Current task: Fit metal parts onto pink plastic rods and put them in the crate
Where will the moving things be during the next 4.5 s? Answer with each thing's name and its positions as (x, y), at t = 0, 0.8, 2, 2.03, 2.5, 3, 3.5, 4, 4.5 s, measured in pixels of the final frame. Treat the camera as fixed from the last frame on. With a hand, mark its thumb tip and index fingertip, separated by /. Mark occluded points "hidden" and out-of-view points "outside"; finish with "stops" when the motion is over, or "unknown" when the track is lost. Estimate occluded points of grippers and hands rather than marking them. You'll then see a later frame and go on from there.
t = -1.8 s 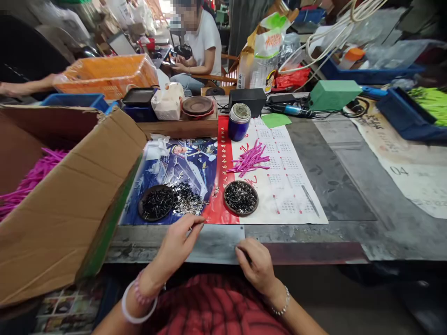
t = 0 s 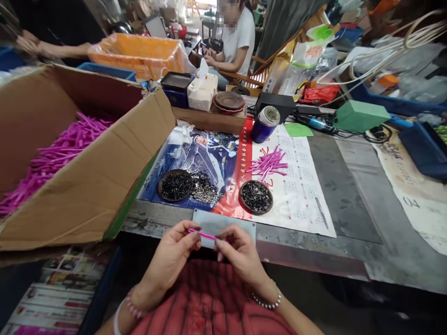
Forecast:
pink plastic rod: (203, 234) (169, 263) (187, 244) (187, 244) (191, 251) (194, 256) (198, 257) (199, 254) (207, 259)
small silver metal clip: hidden hidden (193, 240) (194, 240) hidden hidden hidden hidden (214, 254)
left hand: (200, 233)/(198, 230) (170, 248)/(177, 246) (191, 241)/(194, 239) (191, 242)/(195, 240) (203, 257)/(203, 260) (208, 269)/(205, 271) (210, 269)/(205, 273) (208, 266)/(210, 267) (209, 262)/(210, 268)
right hand: (216, 240)/(216, 242) (230, 189)/(230, 191) (191, 236)/(198, 236) (192, 236)/(198, 235) (203, 257)/(194, 253) (208, 273)/(200, 264) (209, 264)/(201, 258) (214, 262)/(205, 259) (218, 252)/(218, 257)

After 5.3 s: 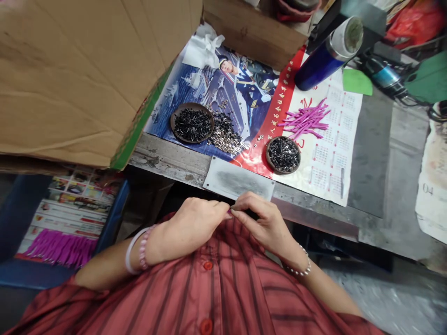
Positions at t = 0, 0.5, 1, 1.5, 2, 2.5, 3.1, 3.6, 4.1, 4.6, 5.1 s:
pink plastic rod: (228, 211) (227, 212) (231, 209) (234, 207) (236, 205) hidden hidden (236, 195) (235, 196) stops
small silver metal clip: hidden hidden (236, 208) (238, 205) (240, 202) hidden hidden (238, 194) hidden hidden hidden
left hand: (227, 215)/(223, 218) (224, 216)/(219, 219) (230, 212)/(228, 212) (230, 205)/(233, 208) (230, 208)/(227, 218) (229, 209)/(224, 218) (229, 204)/(232, 202) (231, 200)/(232, 202) (227, 200)/(238, 194) (226, 200)/(235, 194) (225, 203)/(236, 188)
right hand: (235, 211)/(233, 217) (232, 213)/(230, 214) (235, 210)/(235, 212) (239, 200)/(239, 207) (242, 199)/(243, 206) (235, 201)/(234, 206) (235, 197)/(231, 196) (240, 193)/(243, 198) (241, 191)/(242, 199) (238, 189)/(241, 198) (237, 191)/(241, 199)

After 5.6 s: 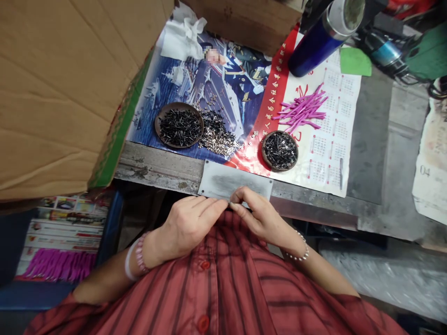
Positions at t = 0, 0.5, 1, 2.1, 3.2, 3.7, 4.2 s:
pink plastic rod: (226, 206) (224, 204) (222, 203) (218, 188) (226, 192) stops
small dark metal pin: hidden hidden hidden (224, 193) (234, 189) hidden hidden
left hand: (220, 214)/(228, 205) (222, 212)/(229, 207) (216, 204)/(225, 204) (217, 191)/(220, 188) (231, 191)/(229, 189) (229, 197)/(228, 193) (223, 199)/(226, 196)
right hand: (232, 204)/(236, 209) (232, 204)/(235, 209) (260, 154)/(255, 155) (228, 196)/(229, 201) (239, 190)/(237, 192) (232, 194)/(232, 195) (228, 194)/(229, 197)

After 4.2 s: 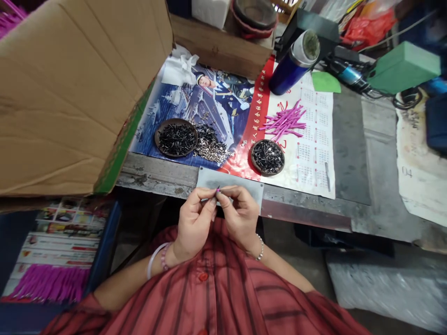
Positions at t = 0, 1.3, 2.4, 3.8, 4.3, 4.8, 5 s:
pink plastic rod: (217, 192) hidden hidden hidden hidden (235, 197) (236, 198)
small dark metal pin: hidden (223, 189) (240, 185) (234, 189) hidden hidden hidden
left hand: (215, 199)/(218, 195) (218, 199)/(224, 196) (236, 193)/(239, 191) (231, 199)/(233, 197) (231, 202)/(236, 199) (232, 203)/(239, 199) (230, 203)/(240, 200)
right hand: (219, 194)/(220, 197) (226, 189)/(221, 198) (243, 183)/(240, 195) (235, 193)/(230, 199) (238, 190)/(236, 207) (251, 183)/(239, 188) (240, 188)/(239, 194)

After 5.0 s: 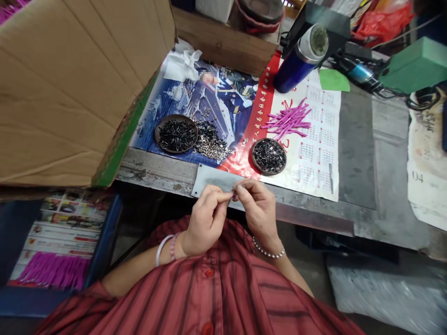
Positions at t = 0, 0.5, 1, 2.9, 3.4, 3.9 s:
right hand: (237, 186)/(236, 192) (235, 188)/(235, 196) (238, 188)/(231, 210) unknown

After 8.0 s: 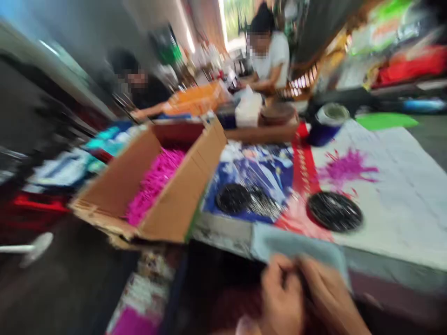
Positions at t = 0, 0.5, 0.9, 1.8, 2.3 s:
pink plastic rod: hidden (301, 268) (299, 267) (296, 265) (292, 263)
right hand: (281, 251)/(282, 250) (298, 272)/(303, 274) (300, 266)/(312, 296) (300, 260)/(304, 280) (317, 259)/(308, 292)

